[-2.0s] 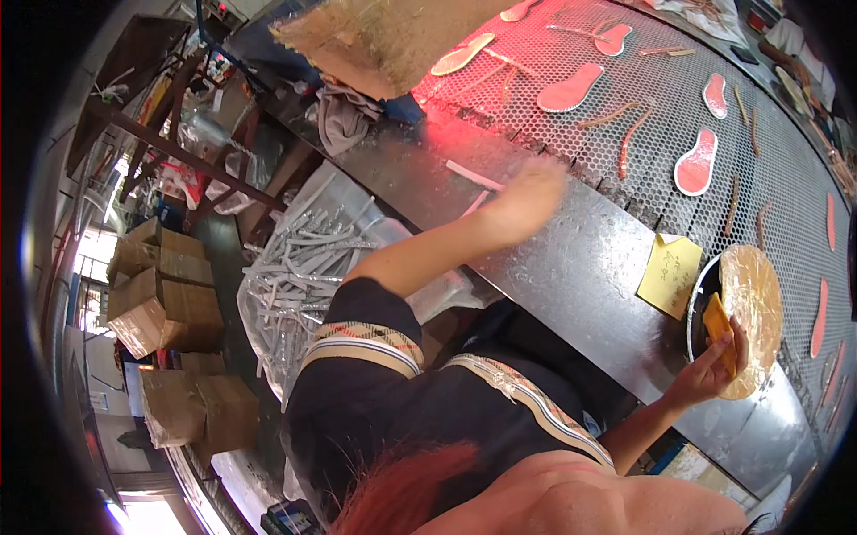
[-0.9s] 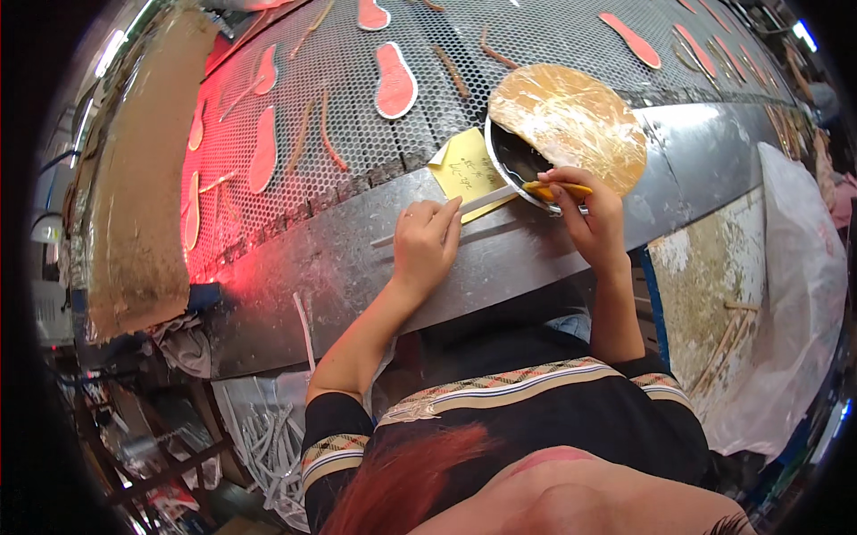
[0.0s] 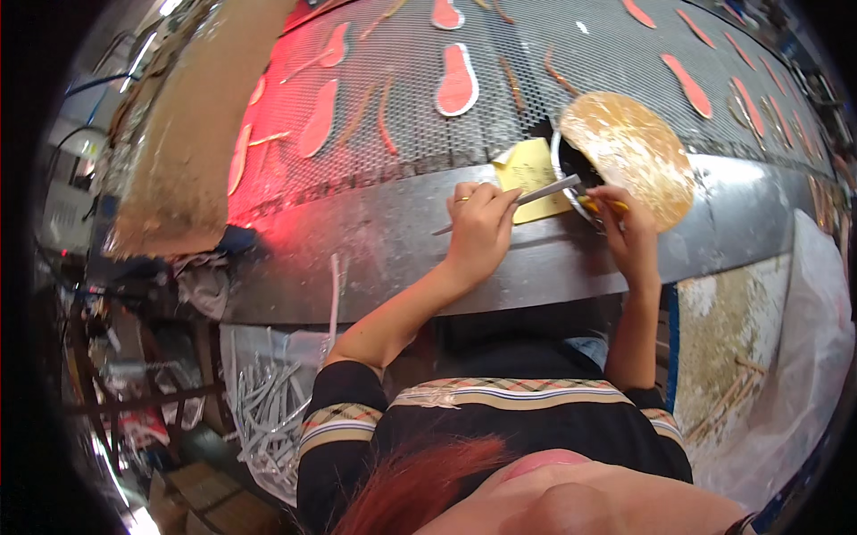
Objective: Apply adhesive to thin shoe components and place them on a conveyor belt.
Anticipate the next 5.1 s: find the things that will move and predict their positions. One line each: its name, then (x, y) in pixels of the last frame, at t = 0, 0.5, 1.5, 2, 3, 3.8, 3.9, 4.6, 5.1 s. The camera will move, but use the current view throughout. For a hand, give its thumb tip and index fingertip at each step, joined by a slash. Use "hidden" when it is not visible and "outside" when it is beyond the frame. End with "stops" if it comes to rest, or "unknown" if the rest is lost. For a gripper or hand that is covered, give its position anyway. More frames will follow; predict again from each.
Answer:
yellow glue brush: (603, 205) (607, 208) (616, 208) (619, 209) (605, 207) (616, 203) (621, 202) (610, 210) (615, 203)
thin silver strap: (509, 205) (483, 178) (462, 141) (377, 40) stops
thin silver strap: (335, 300) (335, 300) hidden hidden (478, 188) (513, 214) (516, 215) (514, 177) (484, 165)
left hand: (510, 205)/(515, 190) (470, 175)/(480, 176) (447, 128)/(454, 136) (392, 244)/(359, 211) (505, 194)/(514, 175) (523, 225)/(545, 207) (526, 229)/(550, 212) (507, 190)/(522, 164) (481, 162)/(483, 160)
right hand: (602, 203)/(602, 193) (606, 206)/(605, 194) (619, 205)/(625, 186) (623, 206)/(628, 187) (605, 205)/(605, 191) (612, 200)/(611, 178) (621, 199)/(626, 179) (613, 207)/(610, 193) (617, 200)/(617, 186)

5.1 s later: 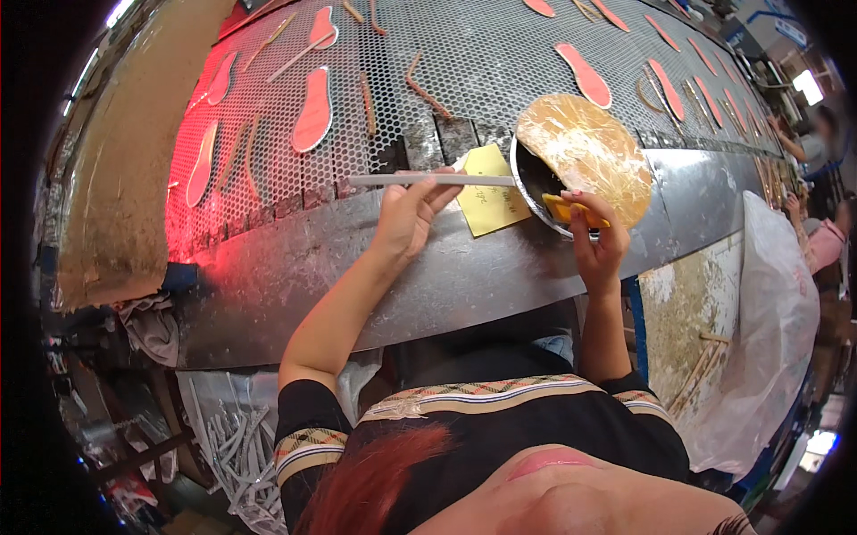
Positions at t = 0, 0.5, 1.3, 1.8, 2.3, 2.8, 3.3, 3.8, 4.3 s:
yellow glue brush: (573, 210) (563, 193) (577, 205) (577, 202) (578, 207) (578, 208) (589, 206) (595, 198) (597, 195)
thin silver strap: (431, 179) (453, 190) (245, 146) (236, 150) stops
thin silver strap: hidden hidden hidden hidden (243, 402) (256, 321) (421, 211) (444, 211) (459, 172)
thin silver strap: hidden hidden hidden hidden (243, 396) (277, 317) (446, 240) (470, 240) (470, 240)
thin silver strap: hidden hidden hidden hidden (242, 391) (293, 290) (454, 226) (472, 223) (472, 223)
left hand: (430, 176)/(431, 174) (463, 188)/(461, 183) (268, 178)/(271, 175) (277, 387)/(231, 365) (257, 400)/(237, 385) (308, 295)/(300, 275) (481, 251)/(490, 208) (434, 212)/(438, 199) (443, 187)/(434, 185)
right hand: (575, 207)/(575, 194) (565, 187)/(564, 175) (586, 200)/(585, 186) (591, 197)/(587, 182) (588, 204)/(582, 190) (584, 205)/(581, 192) (603, 201)/(600, 184) (601, 196)/(604, 176) (596, 196)/(600, 183)

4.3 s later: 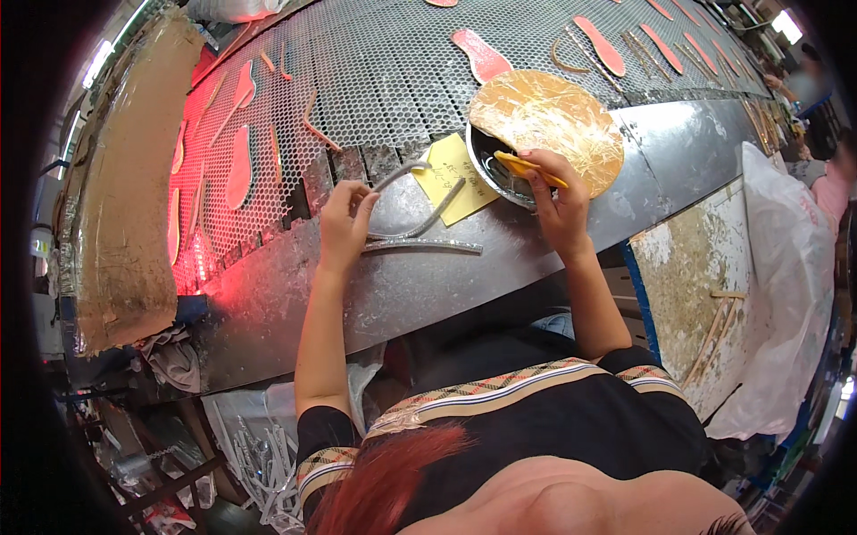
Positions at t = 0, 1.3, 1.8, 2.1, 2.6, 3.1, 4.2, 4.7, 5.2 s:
yellow glue brush: (529, 169) (551, 170) (566, 170) (576, 172) (567, 177) (576, 180) (574, 181) (571, 171) (570, 184)
thin silver strap: (388, 181) (501, 211) (448, 180) (468, 188) (475, 193) (372, 149) (381, 67) stops
thin silver strap: (422, 243) (422, 243) (422, 243) (422, 243) (422, 243) (422, 243) (476, 220) (498, 220) (505, 182)
left hand: (376, 198)/(367, 199) (482, 220)/(465, 228) (447, 191)/(447, 184) (445, 194)/(449, 189) (459, 197)/(463, 191) (390, 135)/(389, 138) (474, 221)/(471, 219) (490, 222)/(491, 235) (458, 190)/(465, 180)
right hand: (529, 170)/(528, 155) (547, 167)/(546, 154) (567, 165)/(565, 142) (577, 167)/(577, 146) (567, 170)/(569, 156) (586, 169)/(586, 155) (570, 180)/(570, 160) (565, 171)/(565, 160) (569, 183)/(564, 172)

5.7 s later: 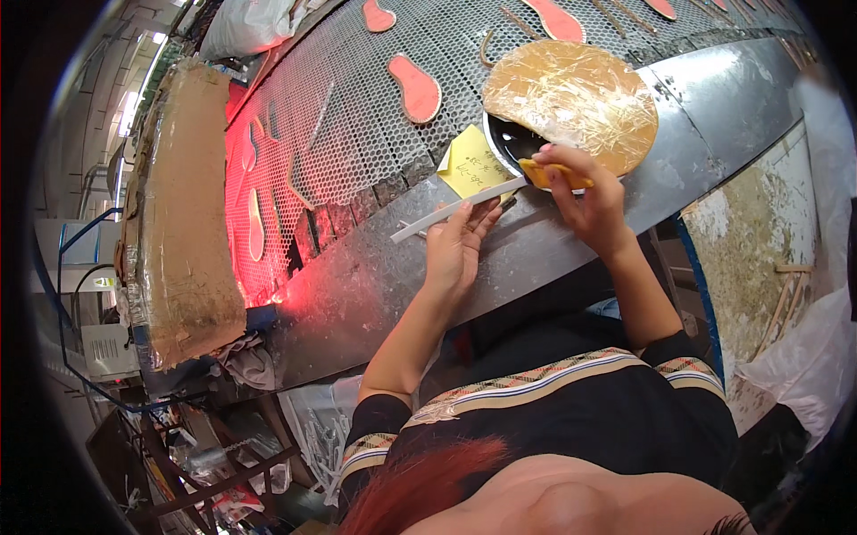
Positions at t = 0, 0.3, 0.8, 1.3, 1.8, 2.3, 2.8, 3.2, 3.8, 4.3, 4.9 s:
yellow glue brush: (553, 174) (573, 164) (578, 165) (561, 165) (586, 158) (562, 165) (576, 164) (543, 184) (585, 161) (584, 160) (594, 153)
thin silver strap: (458, 207) (453, 208) (307, 183) stops
thin silver strap: (469, 230) (469, 230) (469, 230) (453, 220) (471, 221) (472, 217) (443, 204) (461, 201) (452, 154) (393, 16) (393, 16)
yellow paper note: (473, 165) (473, 165) (473, 165) (473, 165) (473, 165) (473, 165) (473, 165) (473, 165) (473, 165) (459, 173) (451, 182)
left hand: (466, 201)/(469, 191) (454, 206)/(460, 199) (405, 204)/(403, 184) (455, 226)/(451, 209) (476, 231)/(495, 203) (477, 221)/(487, 197) (428, 205)/(432, 197) (454, 199)/(455, 188) (425, 147)/(428, 155) (468, 176)/(447, 150) (471, 222)/(453, 203)
right hand: (554, 167)/(557, 150) (568, 155)/(567, 140) (585, 152)/(580, 134) (559, 165)/(554, 150) (586, 148)/(585, 129) (560, 161)/(558, 148) (571, 161)/(568, 137) (546, 180)/(541, 160) (585, 152)/(583, 138) (585, 151)/(582, 138) (602, 143)/(596, 126)

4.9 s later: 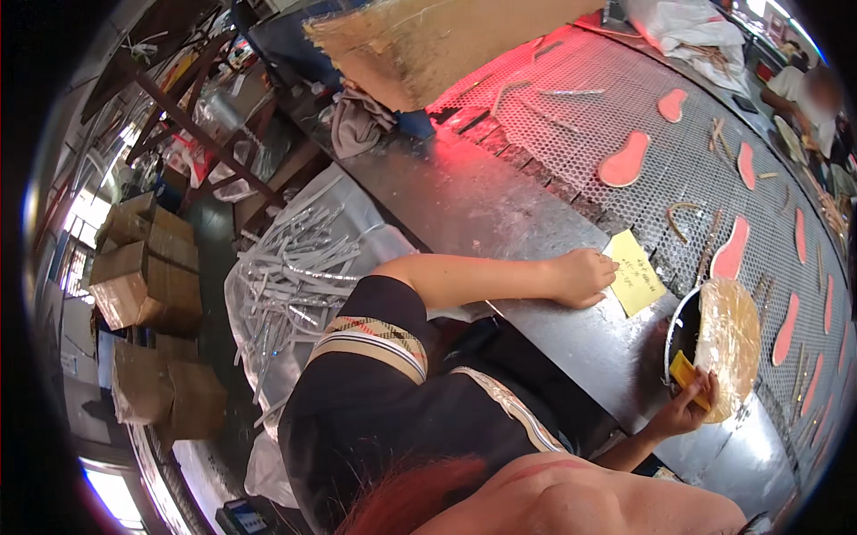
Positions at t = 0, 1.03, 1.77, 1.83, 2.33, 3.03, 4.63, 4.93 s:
yellow glue brush: (690, 380) (703, 390) (696, 387) (698, 388) (699, 388) (699, 388) (709, 383) (718, 385)
yellow paper note: (632, 273) (589, 291) stops
bunch of silver straps: hidden (321, 268) (329, 252) (328, 250) (298, 172) (320, 124) (531, 237) (539, 233)
left hand: (600, 300)/(611, 278) (319, 319)/(327, 253) (325, 274)/(325, 242) (322, 272)/(319, 240) (308, 202)/(301, 186) (340, 145)/(320, 121) (582, 290)/(599, 265) (593, 282)/(607, 265)
right hand: (699, 383)/(709, 373) (717, 391)/(725, 384) (707, 392)/(715, 384) (708, 391)/(716, 384) (712, 391)/(719, 385) (711, 393)/(717, 385) (713, 394)/(721, 385) (717, 393)/(726, 385)

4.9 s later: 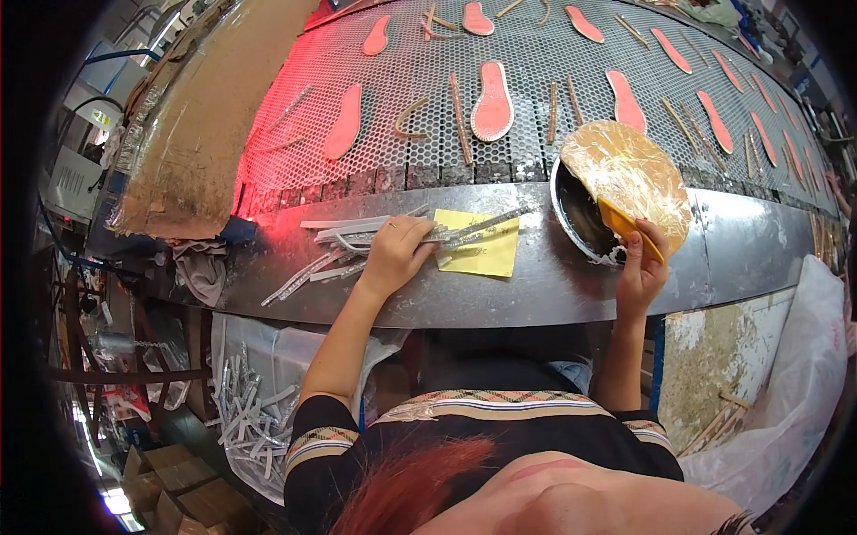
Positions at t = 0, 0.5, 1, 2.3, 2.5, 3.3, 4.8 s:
yellow glue brush: (629, 229) (619, 226) (613, 233) (612, 239) (618, 233) (628, 230) (641, 236)
thin silver strap: hidden (363, 233) (468, 202) (474, 192) (469, 156) (522, 232) (392, 157)
left hand: (434, 249)/(430, 227) (405, 232)/(405, 214) (479, 207)/(481, 200) (483, 188)/(486, 186) (472, 188)/(475, 174) (526, 233)/(526, 227) (384, 154)/(399, 147)
right hand: (635, 236)/(637, 221) (630, 233)/(634, 216) (620, 235)/(621, 217) (619, 237)/(621, 225) (626, 238)/(630, 228) (634, 229)/(640, 215) (649, 238)/(660, 222)

